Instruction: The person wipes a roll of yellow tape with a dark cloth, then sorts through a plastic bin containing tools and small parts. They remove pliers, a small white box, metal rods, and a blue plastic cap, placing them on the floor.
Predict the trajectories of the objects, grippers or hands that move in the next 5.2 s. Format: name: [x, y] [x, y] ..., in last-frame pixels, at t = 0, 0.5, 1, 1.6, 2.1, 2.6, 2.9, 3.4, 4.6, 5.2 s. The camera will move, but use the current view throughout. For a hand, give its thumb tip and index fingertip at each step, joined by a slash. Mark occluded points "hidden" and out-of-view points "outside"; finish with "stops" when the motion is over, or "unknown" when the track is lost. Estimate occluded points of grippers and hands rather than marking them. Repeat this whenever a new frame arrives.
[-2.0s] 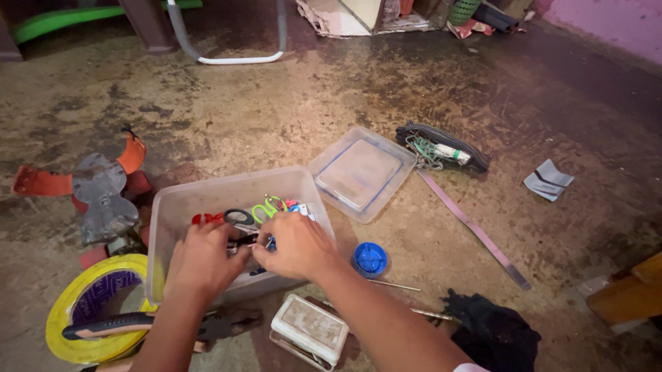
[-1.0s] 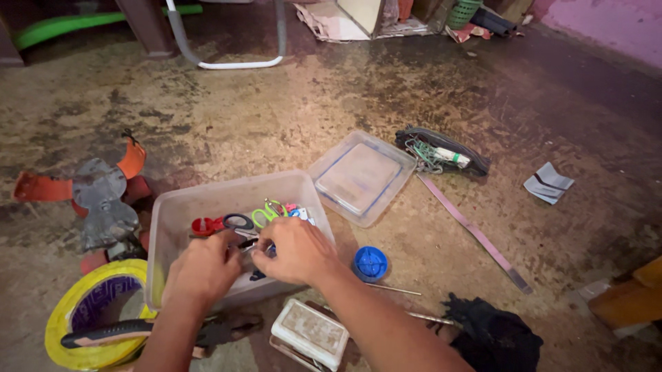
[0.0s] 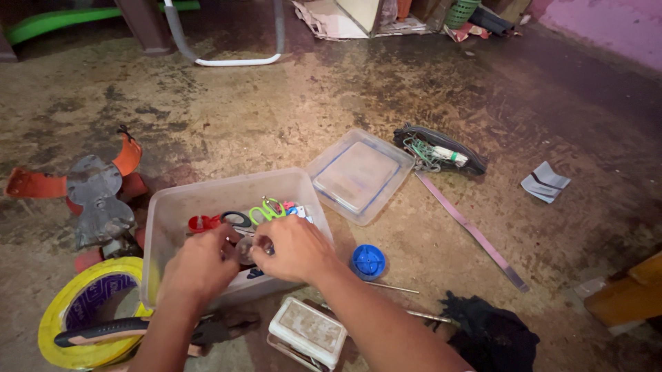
small round clear container: [245, 250] [242, 255] [244, 235] [216, 235] [221, 234] [219, 217] stops
left hand: [235, 256]/[232, 239] [241, 264]/[235, 242] [239, 237]/[233, 223] [217, 237]/[201, 228] [248, 245]/[248, 247] [246, 254]/[244, 253] [233, 246]/[230, 233] [237, 249]/[235, 237] [231, 261]/[224, 248] [231, 257]/[233, 242]
right hand: [257, 252]/[259, 246] [257, 252]/[259, 247] [260, 248]/[254, 219] [249, 248]/[258, 231] [258, 247]/[260, 243] [261, 246]/[262, 245] [261, 245]/[262, 244] [262, 245]/[261, 245] [261, 247]/[260, 246] [252, 255]/[258, 257]

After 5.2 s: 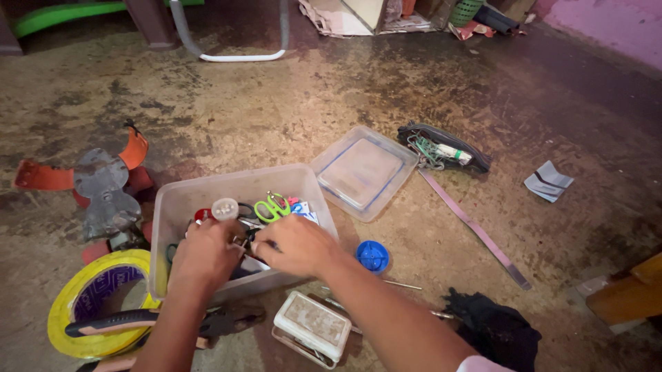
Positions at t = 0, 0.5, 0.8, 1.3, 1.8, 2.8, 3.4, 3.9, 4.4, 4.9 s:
small round clear container: [224, 210] [224, 210] [224, 210] [224, 210] [224, 210] [224, 210] [213, 210] [224, 198] [286, 246] [389, 294]
white plug adapter: [193, 228] [193, 228] [193, 228] [193, 228] [193, 228] [193, 228] [191, 212] [190, 197] [252, 253] [378, 324]
small shiny metal plates: hidden hidden hidden hidden [287, 244] [366, 321] stops
left hand: [236, 252]/[238, 236] [238, 258]/[234, 249] [229, 247]/[227, 223] [212, 226]/[208, 208] [260, 252]/[256, 237] [236, 249]/[239, 215] [206, 237]/[202, 216] [192, 204]/[184, 184] [262, 256]/[254, 239] [390, 324]/[374, 308]
right hand: [258, 249]/[263, 252] [246, 265]/[258, 270] [251, 261]/[260, 268] [254, 242]/[259, 248] [301, 265]/[300, 249] [301, 273]/[285, 268] [233, 225]/[215, 203] [231, 214]/[222, 189] [279, 268]/[294, 251] [398, 316]/[397, 293]

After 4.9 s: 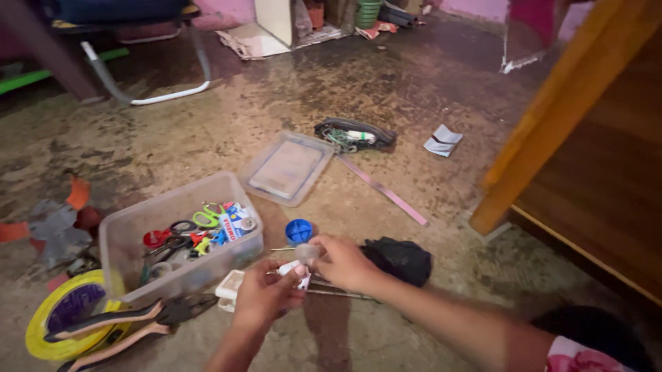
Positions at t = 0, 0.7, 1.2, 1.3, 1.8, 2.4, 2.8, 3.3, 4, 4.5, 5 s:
white plug adapter: [294, 273] [369, 233] [388, 233] [391, 233] [392, 231] [348, 226] stops
dark cloth: [399, 261] [394, 267] [410, 246] [404, 249] [404, 242] [396, 251] [394, 263] [394, 226] stops
left hand: [300, 270]/[294, 265] [363, 254]/[354, 225] [384, 248]/[375, 228] [390, 247]/[381, 234] [388, 245]/[379, 230] [341, 237]/[345, 220] [306, 233]/[318, 214] [184, 237]/[176, 218] [134, 228]/[136, 210] [116, 232]/[104, 212] [116, 231]/[104, 212]
right hand: [309, 264]/[310, 249] [390, 254]/[389, 236] [398, 232]/[392, 220] [397, 228]/[394, 218] [403, 209]/[399, 211] [398, 217]/[397, 206] [386, 229]/[384, 218] [218, 212]/[212, 208] [175, 240]/[164, 237] [168, 233]/[164, 223] [173, 250]/[167, 249]

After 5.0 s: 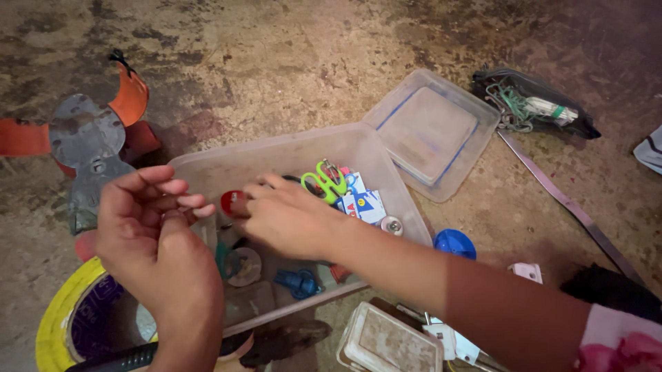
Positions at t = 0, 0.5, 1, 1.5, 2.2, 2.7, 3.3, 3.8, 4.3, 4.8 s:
short dark metal rod: [229, 225] [229, 225] [229, 225] [228, 213] [225, 184] [392, 276] [503, 336] stops
left hand: [179, 211]/[165, 174] [176, 210]/[164, 171] [179, 211]/[167, 171] [181, 213]/[174, 170] [225, 210]/[220, 177] [380, 281]/[416, 305] [414, 308]/[414, 275] [451, 320]/[441, 265] [360, 258]/[323, 221] [289, 254]/[272, 227]
right hand: [252, 242]/[242, 236] [236, 217]/[242, 201] [255, 226]/[236, 218] [251, 218]/[254, 212] [278, 197]/[261, 180] outside [548, 329]/[529, 313] outside outside [404, 254]/[381, 248]

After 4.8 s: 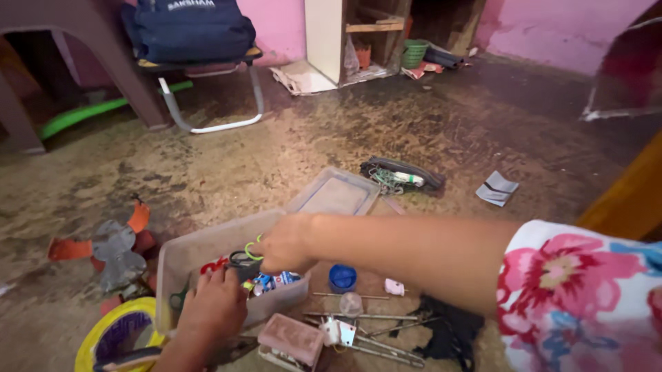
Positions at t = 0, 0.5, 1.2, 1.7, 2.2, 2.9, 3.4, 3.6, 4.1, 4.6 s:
left hand: [241, 293]/[231, 279] [259, 293]/[246, 292] [272, 285]/[247, 306] [269, 292]/[251, 295] [286, 309]/[264, 289] [284, 332]/[268, 277] [285, 338]/[278, 299] [286, 342]/[267, 285] [324, 321]/[308, 252] [366, 319]/[376, 288]
right hand: [292, 269]/[282, 269] [280, 268]/[268, 265] [277, 282]/[257, 258] [285, 262]/[271, 255] [316, 267]/[295, 263] [257, 275]/[248, 275] [217, 311]/[225, 314] [231, 283]/[210, 287] [402, 274]/[388, 275] [424, 282]/[396, 275]

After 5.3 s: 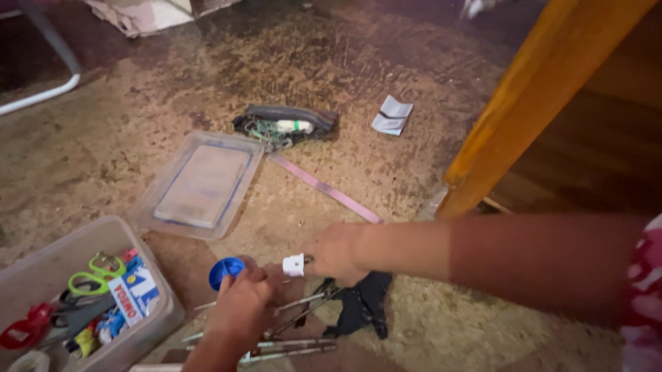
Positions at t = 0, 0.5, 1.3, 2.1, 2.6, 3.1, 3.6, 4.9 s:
white plug adapter: [295, 266] [303, 264] hidden hidden [235, 249] [126, 215] [118, 264] hidden
dark cloth: [359, 303] [362, 299] [315, 226] [262, 246] [275, 216] [302, 288] [317, 262] [319, 247]
left hand: [272, 315]/[277, 288] [288, 274]/[297, 241] [300, 263]/[299, 235] [257, 266]/[248, 260] [226, 239]/[250, 252] [110, 215]/[156, 220] [103, 265]/[84, 266] [180, 270]/[170, 240]
right hand: [343, 283]/[306, 272] [381, 293]/[335, 273] [318, 187]/[315, 189] [266, 217]/[257, 226] [280, 185]/[283, 175] [319, 272]/[286, 270] [327, 247]/[306, 243] [294, 360]/[273, 307]

